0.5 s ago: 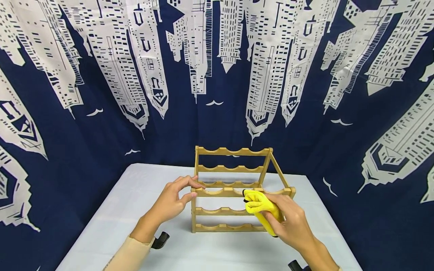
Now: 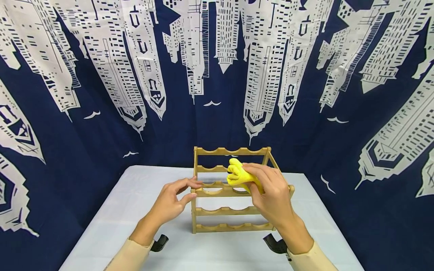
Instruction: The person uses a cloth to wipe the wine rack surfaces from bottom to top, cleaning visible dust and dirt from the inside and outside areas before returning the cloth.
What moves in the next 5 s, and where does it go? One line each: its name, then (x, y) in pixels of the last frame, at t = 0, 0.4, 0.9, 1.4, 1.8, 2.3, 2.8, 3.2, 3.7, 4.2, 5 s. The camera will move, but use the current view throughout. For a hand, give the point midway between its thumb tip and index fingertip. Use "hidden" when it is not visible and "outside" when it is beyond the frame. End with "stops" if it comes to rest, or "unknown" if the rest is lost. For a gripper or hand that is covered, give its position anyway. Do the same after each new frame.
yellow cleaning cloth: (241, 175) (218, 187) (203, 192) (204, 193) (215, 193) (226, 192) (241, 193) (249, 192) (260, 191) (273, 189) (300, 191)
left hand: (204, 192) (203, 192) (196, 193) (195, 191) (201, 189) stops
right hand: (249, 173) (221, 182) (203, 186) (203, 191) (213, 195) (226, 191) (243, 191) (249, 190) (261, 188) (272, 192) (306, 179)

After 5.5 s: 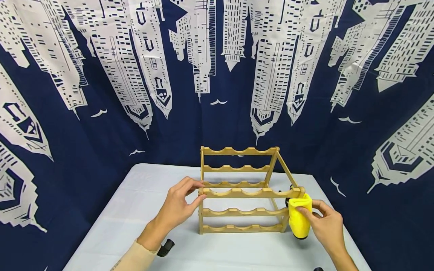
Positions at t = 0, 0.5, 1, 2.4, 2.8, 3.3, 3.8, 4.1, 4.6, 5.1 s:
yellow cleaning cloth: (299, 215) (290, 235) (296, 232) (249, 185) (238, 186) (228, 187) (236, 188) (244, 188) (228, 174) (231, 174)
left hand: (209, 192) (209, 191) (207, 191) (201, 190) stops
right hand: (306, 206) (292, 227) (297, 220) (248, 180) (239, 181) (232, 187) (240, 188) (248, 188) (235, 177) (238, 175)

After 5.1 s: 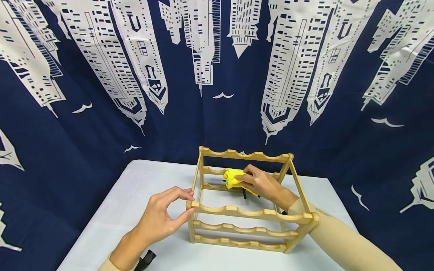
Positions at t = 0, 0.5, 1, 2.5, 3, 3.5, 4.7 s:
yellow cleaning cloth: (236, 179) (259, 179) (249, 178) (260, 168) (259, 184) (280, 199) (318, 236)
left hand: (199, 206) (198, 206) (198, 206) (198, 205) (198, 206) (198, 205) (309, 217)
right hand: (244, 181) (266, 180) (258, 179) (272, 164) (268, 182) (290, 197) (326, 230)

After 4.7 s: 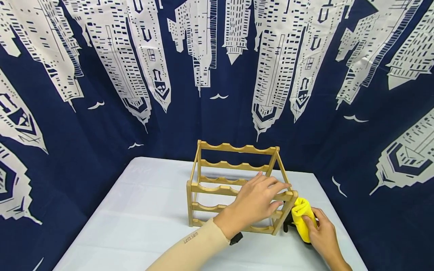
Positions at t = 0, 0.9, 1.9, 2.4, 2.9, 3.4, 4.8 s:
wooden wine rack: (239, 187) (229, 184) (229, 183) (232, 184) (233, 185) (239, 186) (241, 190)
yellow cleaning cloth: (302, 218) (295, 220) (276, 217) (264, 220) (254, 218) (233, 219) (215, 227)
left hand: (290, 194) (272, 198) (228, 197) (216, 195) (222, 204) (221, 205) (222, 200)
right hand: (308, 212) (305, 216) (286, 214) (272, 217) (261, 215) (244, 215) (217, 214)

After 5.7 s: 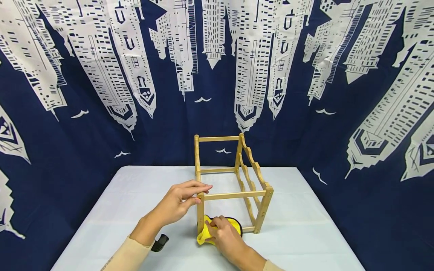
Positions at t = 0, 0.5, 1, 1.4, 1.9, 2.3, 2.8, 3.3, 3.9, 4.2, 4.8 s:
yellow cleaning cloth: (212, 230) (210, 231) (212, 232) (232, 227) (230, 228) (209, 232) (221, 225) (237, 205) (226, 186) (225, 199) (217, 198)
right hand: (209, 228) (210, 228) (215, 234) (238, 234) (234, 235) (212, 234) (222, 218) (242, 195) (234, 181) (225, 196) (212, 198)

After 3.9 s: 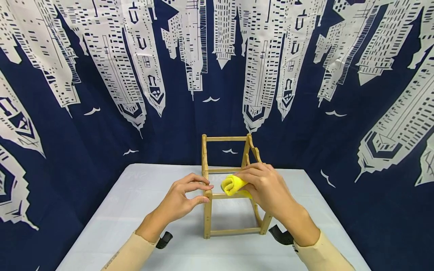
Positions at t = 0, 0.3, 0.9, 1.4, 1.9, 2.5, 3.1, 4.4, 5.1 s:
yellow cleaning cloth: (235, 186) (233, 199) (225, 197) (257, 193) (257, 192) (224, 197) (236, 184) (280, 208) (265, 215)
right hand: (242, 181) (233, 196) (220, 198) (254, 196) (252, 196) (219, 198) (243, 183) (289, 193) (269, 200)

